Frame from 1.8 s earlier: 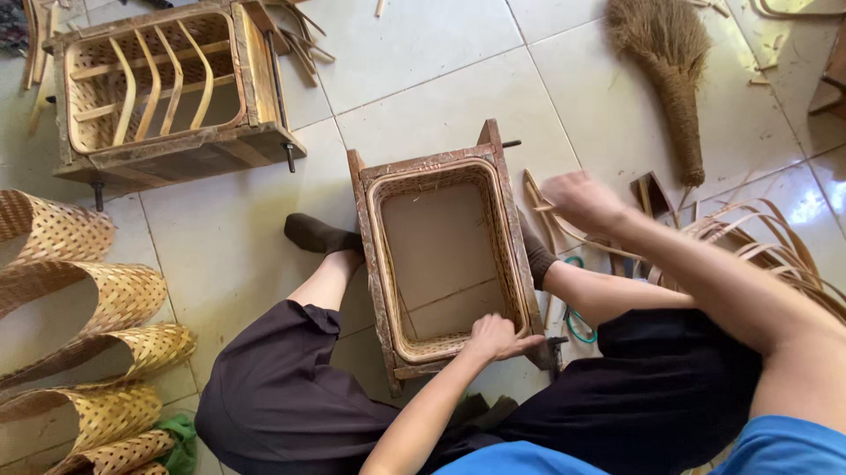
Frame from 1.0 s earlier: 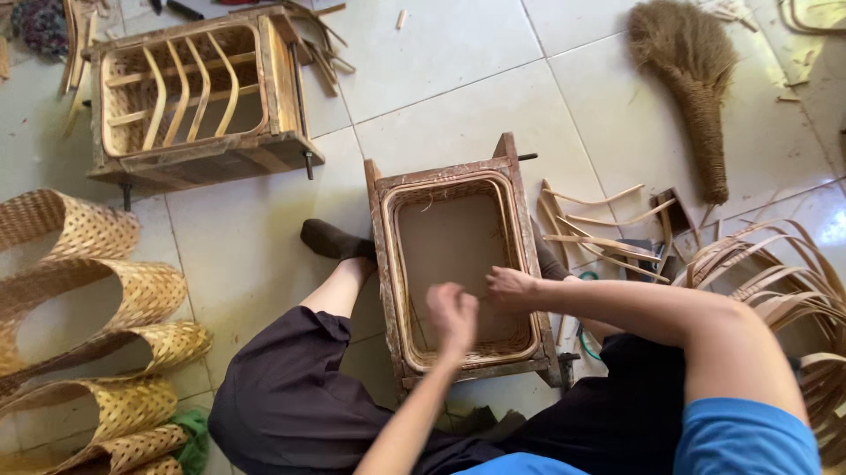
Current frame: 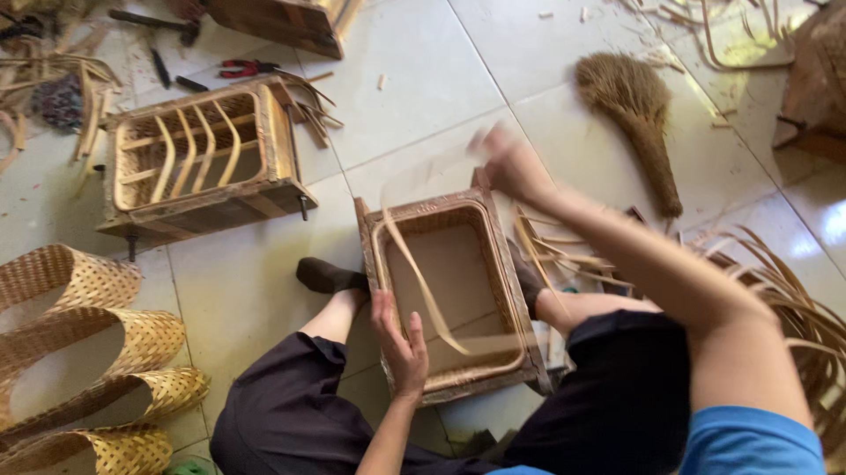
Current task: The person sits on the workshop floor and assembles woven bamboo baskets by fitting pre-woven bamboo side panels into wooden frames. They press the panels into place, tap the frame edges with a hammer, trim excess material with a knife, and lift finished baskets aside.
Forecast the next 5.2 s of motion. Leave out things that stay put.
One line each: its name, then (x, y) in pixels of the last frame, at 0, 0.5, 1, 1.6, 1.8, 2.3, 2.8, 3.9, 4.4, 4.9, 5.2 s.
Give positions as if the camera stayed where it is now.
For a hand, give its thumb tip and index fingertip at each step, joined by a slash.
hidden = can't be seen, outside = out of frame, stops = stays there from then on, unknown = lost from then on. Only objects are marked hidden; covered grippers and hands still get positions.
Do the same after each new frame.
wooden mold frame with woven basket: (449, 290) (449, 290) (449, 290) (449, 290) (449, 290) (416, 312) (414, 318) (418, 319) (437, 320) (441, 316) (417, 231)
rectangular bamboo hoop: (456, 251) (572, 202) (580, 184) stops
black metal socket wrench: hidden hidden (524, 380) (558, 320) (526, 258) (499, 224) (474, 232) (494, 225) (526, 221) (503, 275) (482, 183)
left hand: (413, 315)/(388, 293) (443, 411)/(435, 379) (414, 433)/(406, 398) (378, 340)/(386, 298) (335, 262)/(328, 237) (351, 252)/(346, 266) (345, 260)/(345, 272) (353, 257)/(352, 269) (388, 349)/(379, 325) (383, 342)/(366, 324) (364, 232)/(332, 206)
right hand: (485, 162)/(469, 144) (616, 266)/(620, 258) (522, 387)/(540, 363) (546, 316)/(544, 321) (511, 263)/(516, 251) (491, 231)/(493, 226) (466, 237)/(470, 237) (471, 217)/(475, 216) (515, 223)/(509, 218) (490, 285)/(497, 248) (465, 192)/(477, 160)

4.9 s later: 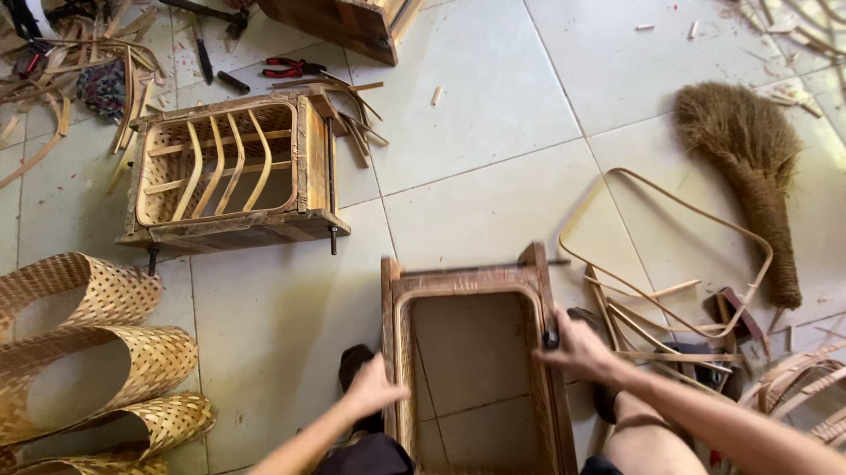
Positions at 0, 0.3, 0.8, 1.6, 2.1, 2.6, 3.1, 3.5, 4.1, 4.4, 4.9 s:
wooden mold frame with woven basket: (473, 376) (458, 278) (457, 250) (432, 254) (437, 253) (443, 254) (443, 251) (438, 252) (435, 251) stops
black metal socket wrench: (551, 339) (541, 228) (596, 350) (534, 379) (555, 379) (548, 376) (546, 375) (561, 374) (562, 376) (555, 377) (552, 371)
left hand: (405, 392)/(388, 365) (397, 266)/(366, 231) (393, 357)/(381, 358) (359, 384)/(355, 386) (364, 386)/(358, 389) (375, 383)/(371, 384) (371, 381)/(367, 381) (365, 380)/(358, 376) (366, 372)/(349, 365) stops
right hand: (535, 350)/(548, 304) (518, 238)/(537, 200) (591, 362)/(588, 340) (524, 413)/(535, 403) (529, 362)/(528, 357) (536, 379)/(537, 369) (522, 387)/(520, 373) (536, 417)/(529, 381) (538, 368)/(535, 346) (527, 372)/(526, 364) (537, 363)/(525, 363)

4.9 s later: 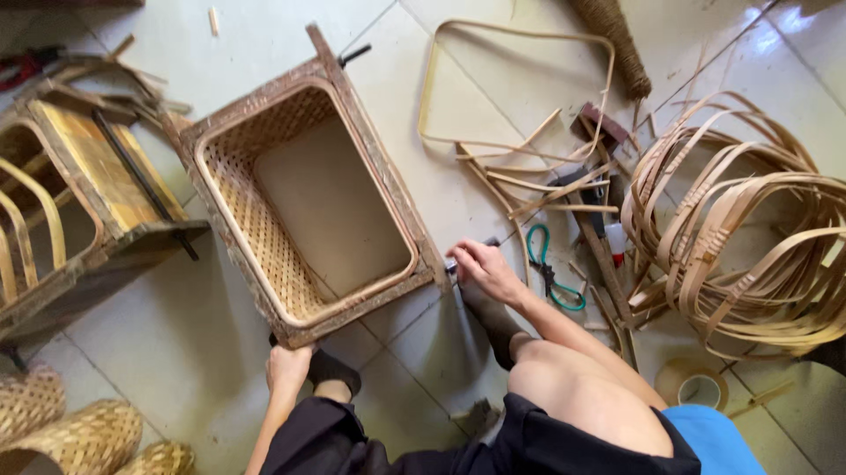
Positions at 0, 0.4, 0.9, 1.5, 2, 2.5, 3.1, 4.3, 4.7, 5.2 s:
wooden mold frame with woven basket: (307, 198) (311, 198) (313, 196) (315, 194) (323, 192) (325, 189) (330, 186) (383, 238) (380, 271) (371, 277)
black metal socket wrench: (472, 255) (475, 259) (477, 256) (475, 259) (418, 321) (421, 339) (415, 337) (529, 277) (443, 106) (385, 117)
left hand: (312, 340)/(297, 342) (315, 336)/(299, 339) (316, 336)/(300, 341) (319, 333)/(302, 338) (320, 333)/(305, 340) (324, 328)/(312, 334) (330, 331)/(317, 336) (436, 352)/(429, 329) (276, 230)/(238, 217) (242, 223)/(251, 229)
right hand: (455, 255)/(448, 259) (457, 263)/(448, 254) (457, 256)/(451, 244) (476, 260)/(456, 251) (419, 339)/(400, 342) (426, 334)/(405, 339) (428, 326)/(410, 325) (530, 298)/(514, 276) (432, 110)/(434, 101) (365, 124)/(368, 120)

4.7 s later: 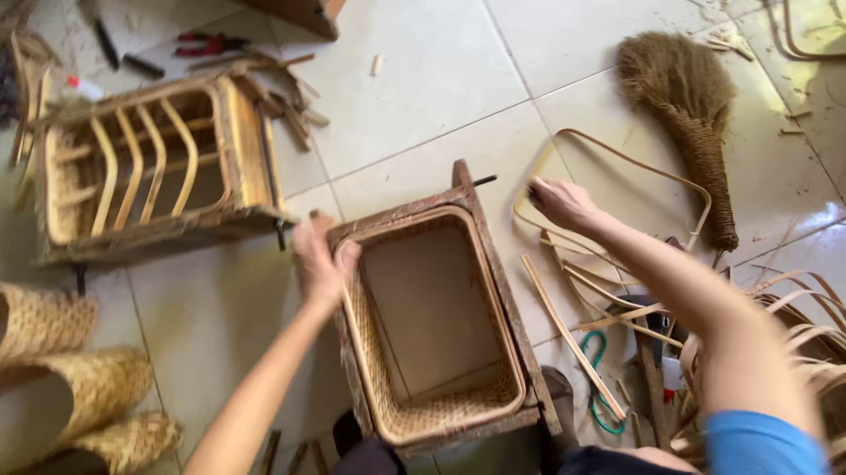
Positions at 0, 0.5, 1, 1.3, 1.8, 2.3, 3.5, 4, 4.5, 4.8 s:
wooden mold frame with woven basket: (432, 319) (420, 313) (424, 320) (419, 308) (424, 303) (421, 309) (427, 291) (431, 301) (430, 316) (427, 310)
black metal socket wrench: (537, 194) (484, 186) (489, 207) (508, 202) (486, 207) (524, 199) (505, 198) (507, 200) (505, 200) (513, 196)
left hand: (357, 248)/(328, 224) (320, 229)/(323, 237) (335, 232)/(334, 245) (331, 228)/(324, 242) (332, 230)/(321, 243) (332, 228)/(323, 245) (332, 203)/(304, 203) (331, 205)/(304, 202) (336, 212)/(309, 209) (334, 211)/(310, 210)
right hand: (527, 194)/(530, 187) (464, 185)/(467, 183) (480, 226)/(484, 217) (481, 188)/(483, 190) (483, 221)/(489, 220) (489, 217)/(491, 188) (484, 190)/(482, 180) (487, 184)/(485, 179) (499, 186)/(492, 179) (490, 190)/(487, 178)

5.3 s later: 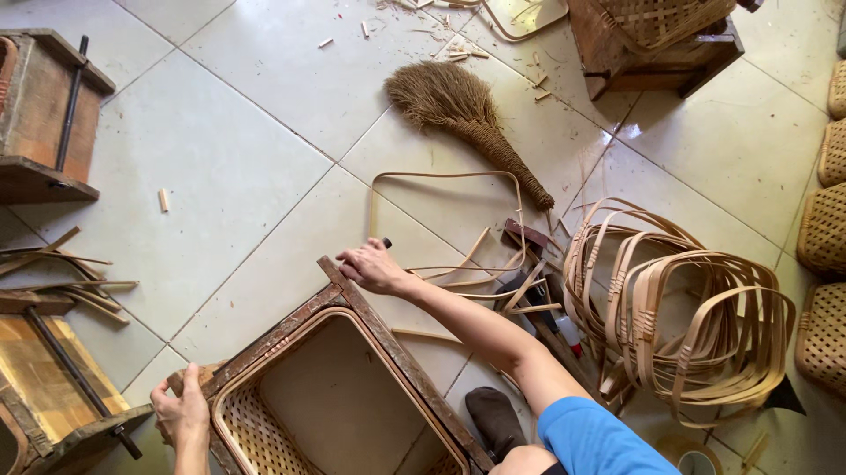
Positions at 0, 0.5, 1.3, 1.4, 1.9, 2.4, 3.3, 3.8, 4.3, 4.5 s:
wooden mold frame with woven basket: (337, 396) (338, 402) (347, 422) (347, 423) (351, 426) (333, 428) stops
black metal socket wrench: (368, 255) (370, 257) (343, 229) (276, 266) (273, 303) (267, 275) (454, 313) (456, 335) stops
left hand: (194, 361)/(169, 379) (195, 363)/(176, 381) (202, 363)/(196, 365) (204, 364)/(197, 363) (207, 364)/(201, 362) (235, 347)/(187, 345) (342, 435)/(339, 417) outside (411, 449)/(408, 445) outside
right hand: (336, 263)/(331, 250) (341, 273)/(330, 256) (339, 238)/(319, 224) (298, 271)/(265, 265) (287, 304)/(252, 311) (283, 285)/(254, 270) (448, 326)/(439, 311) (522, 465)/(473, 402) (515, 455)/(473, 397) (517, 429)/(489, 389)

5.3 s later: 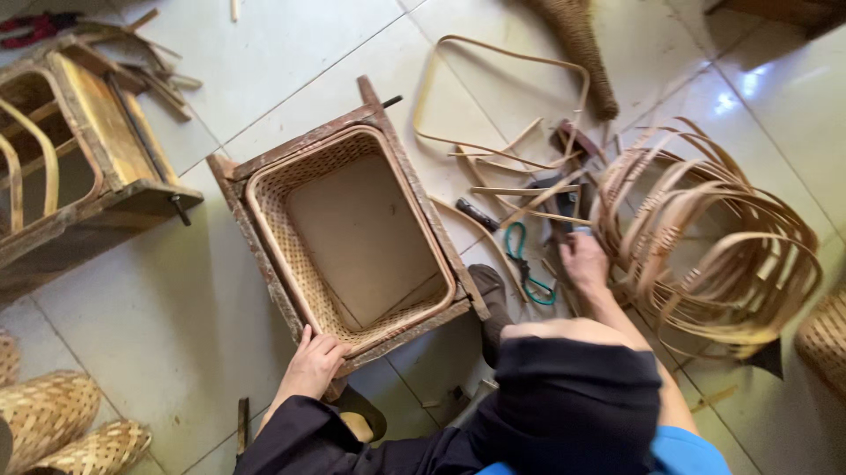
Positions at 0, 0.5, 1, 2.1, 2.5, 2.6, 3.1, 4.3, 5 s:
wooden-handled knife: (564, 218) (573, 259) hidden (426, 321) (478, 300) (478, 300) (476, 305) (329, 106) (351, 108)
left hand: (342, 360)/(346, 348) (344, 341)/(347, 333) (365, 336)/(366, 326) (372, 335)/(364, 328) (371, 337)/(364, 329) (371, 338)/(363, 328) (366, 337)/(357, 331) (330, 295)/(301, 264) (327, 295)/(299, 263)
right hand: (556, 240)/(566, 227) (550, 276)/(571, 241) (647, 337)/(607, 298) (453, 321)/(418, 311) (494, 312)/(467, 294) (494, 312)/(466, 295) (474, 305)/(452, 295) (330, 122)/(334, 117) (348, 114)/(343, 108)

